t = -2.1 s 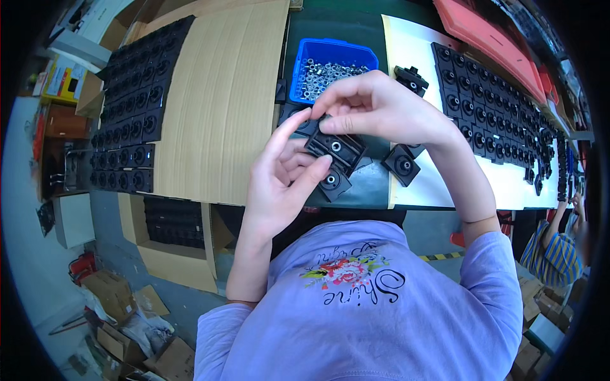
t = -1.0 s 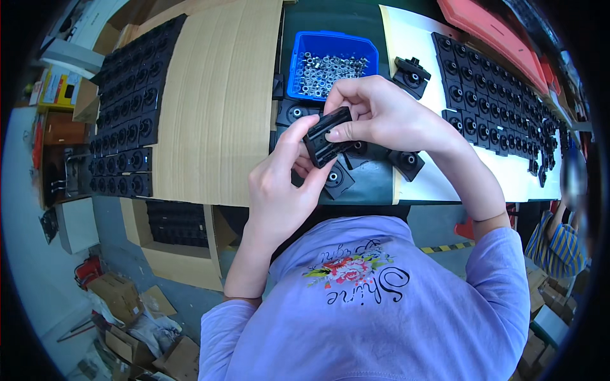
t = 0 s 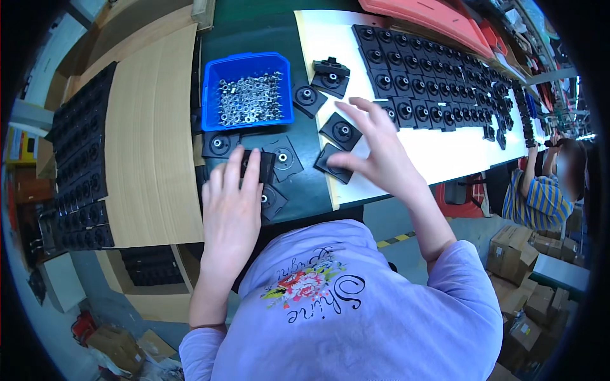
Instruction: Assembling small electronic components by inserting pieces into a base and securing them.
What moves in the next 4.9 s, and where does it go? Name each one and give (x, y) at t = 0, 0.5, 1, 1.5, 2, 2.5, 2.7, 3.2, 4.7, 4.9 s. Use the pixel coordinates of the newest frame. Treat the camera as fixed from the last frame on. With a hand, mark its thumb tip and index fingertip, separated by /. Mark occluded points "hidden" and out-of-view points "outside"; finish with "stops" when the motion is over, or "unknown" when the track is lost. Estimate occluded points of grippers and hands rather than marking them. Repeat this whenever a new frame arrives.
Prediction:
black square plastic base: (335, 163) (348, 169) (428, 165) (474, 142) stops
black square plastic base: (341, 131) (358, 146) (440, 160) (464, 150) (479, 144) stops
left hand: (253, 188)/(253, 149) (294, 190)/(264, 150) (281, 185)/(254, 164) (264, 187)/(241, 165) (254, 190)/(236, 170) (251, 182)/(235, 163) (251, 181)/(235, 161) (249, 177)/(233, 157) unknown
right hand: (332, 160)/(342, 105) (334, 175)/(343, 144) (418, 161)/(434, 147) (466, 136)/(480, 130) (480, 141)/(482, 140) (477, 140)/(478, 141) (478, 142)/(479, 143) (486, 135)/(488, 132) (490, 124)/(493, 119) (485, 119)/(487, 115)

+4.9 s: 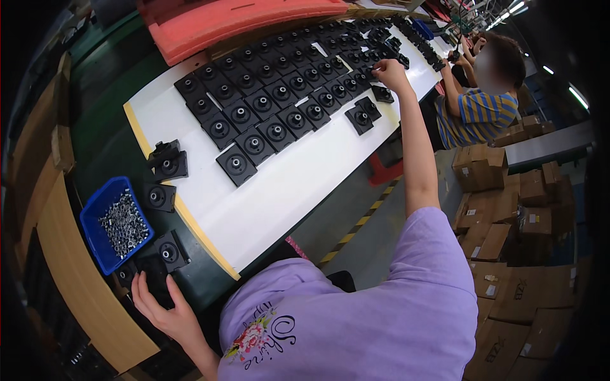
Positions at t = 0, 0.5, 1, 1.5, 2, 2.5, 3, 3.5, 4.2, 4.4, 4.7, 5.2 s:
black square plastic base: (372, 74) (387, 58) (375, 77) hidden hidden hidden hidden hidden hidden hidden hidden hidden
black square plastic base: hidden (359, 81) (359, 81) (361, 78) (373, 65) hidden hidden hidden hidden hidden hidden hidden
black square plastic base: hidden hidden hidden (350, 86) (350, 86) (352, 84) (359, 71) (357, 81) (363, 82) (363, 82) hidden hidden
right hand: (373, 74)/(373, 68) (395, 64)/(387, 57) (378, 75)/(379, 68) (365, 77)/(365, 73) (382, 64)/(374, 62) (360, 85)/(359, 76) (368, 77)/(364, 72) (363, 81)/(362, 77) (324, 101)/(321, 94) (282, 133)/(276, 129) (209, 196)/(204, 194) (123, 215)/(115, 212)

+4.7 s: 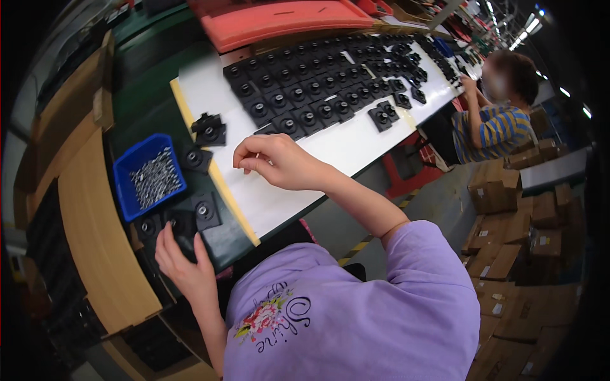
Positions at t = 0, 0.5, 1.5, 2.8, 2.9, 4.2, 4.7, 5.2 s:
black square plastic base: (180, 222) (184, 225) (213, 214) (216, 211) (225, 193) (354, 142) hidden hidden
black square plastic base: (189, 251) (185, 253) (179, 259) (190, 235) (199, 219) hidden hidden hidden
black square plastic base: (204, 211) (204, 211) (204, 211) (189, 214) (198, 197) hidden hidden hidden
black square plastic base: (147, 227) (147, 227) (147, 227) (147, 227) (147, 227) (147, 227) (147, 227) (158, 220)
left hand: (195, 237)/(168, 223) (211, 236)/(178, 221) (198, 246)/(169, 240) (183, 255)/(155, 240) (182, 255)/(154, 239) (165, 243)/(151, 227) (160, 246)/(145, 231) (170, 224)/(148, 211)
right hand: (247, 161)/(242, 160) (164, 161)/(157, 159) (236, 221)/(208, 209) (217, 236)/(189, 205) (222, 213)/(198, 187) (326, 152)/(360, 117) (358, 128)/(379, 99) (374, 106)/(388, 80)

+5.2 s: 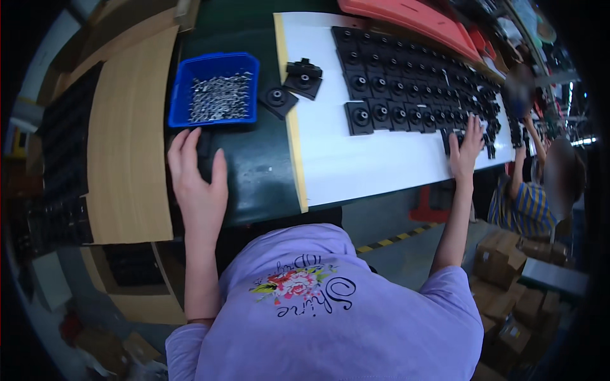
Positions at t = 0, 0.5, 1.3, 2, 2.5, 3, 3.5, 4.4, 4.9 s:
black square plastic base: (203, 145) (205, 148) (228, 154) (257, 142) (271, 163) (359, 179) (368, 165) (406, 148) (416, 148)
black square plastic base: (277, 99) (277, 99) (277, 99) (277, 99) (301, 159) (379, 174) (375, 163) (420, 149) hidden
black square plastic base: (303, 84) (298, 86) (311, 131) (325, 144) hidden hidden hidden hidden hidden
black square plastic base: (304, 69) (293, 68) (319, 109) (352, 110) hidden hidden hidden hidden hidden
left hand: (214, 153)/(196, 130) (223, 158)/(213, 140) (249, 162)/(220, 144) (269, 178)/(261, 149) (281, 188)/(268, 134) (354, 202)/(366, 155) (350, 192)/(359, 162) (394, 175)/(406, 156) (326, 194)/(333, 180)
right hand: (448, 130)/(470, 113) (289, 107)/(280, 70) (311, 150)/(304, 110) (323, 176)/(307, 118) (297, 189)/(280, 141) (370, 197)/(368, 151) (349, 178)/(379, 132) (406, 157)/(420, 123) (432, 143)/(447, 108)

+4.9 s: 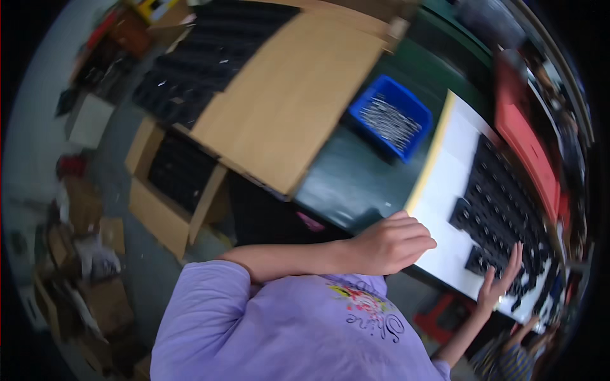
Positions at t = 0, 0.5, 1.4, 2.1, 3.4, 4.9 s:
black square plastic base: hidden (196, 99) (239, 117) (263, 119) hidden (383, 188)
black square plastic base: hidden hidden (222, 133) (240, 127) (356, 163) (356, 163)
black square plastic base: hidden (218, 78) (271, 109) (295, 145) (390, 221) (395, 202)
black square plastic base: hidden (233, 57) (285, 85) (308, 108) (427, 197) (427, 197)
left hand: (416, 250)/(430, 244) (212, 113)/(183, 98) (246, 134)/(237, 105) (260, 145)/(263, 106) (376, 240)/(396, 210) (384, 185)/(385, 169)
right hand: (491, 263)/(514, 244) (279, 129)/(269, 106) (282, 120)/(276, 86) (301, 167)/(295, 128) (428, 170)/(429, 142) (432, 200)/(435, 201)

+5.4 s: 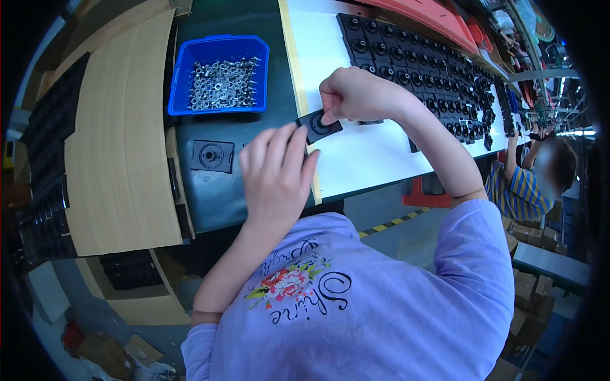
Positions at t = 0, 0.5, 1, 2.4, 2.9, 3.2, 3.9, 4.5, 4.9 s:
black square plastic base: (212, 156) (212, 156) (212, 156) (197, 164) (209, 184) (219, 197) (233, 181) stops
small silver metal nut: hidden hidden hidden hidden hidden hidden hidden (229, 79) (241, 170)
left hand: (310, 155)/(301, 130) (320, 165)/(302, 126) (293, 170)/(276, 124) (260, 183)/(239, 148) (241, 190)/(231, 170) (246, 191)/(232, 175) (270, 184)/(242, 139) (255, 193)/(228, 143) (251, 191)/(212, 140)
right hand: (328, 122)/(336, 116) (256, 83)/(247, 69) (248, 80)/(238, 76) (241, 88)/(235, 80) (252, 105)/(256, 96) (264, 156)/(268, 152) (261, 140)/(273, 125) (236, 82)/(234, 77) (248, 164)/(251, 160)

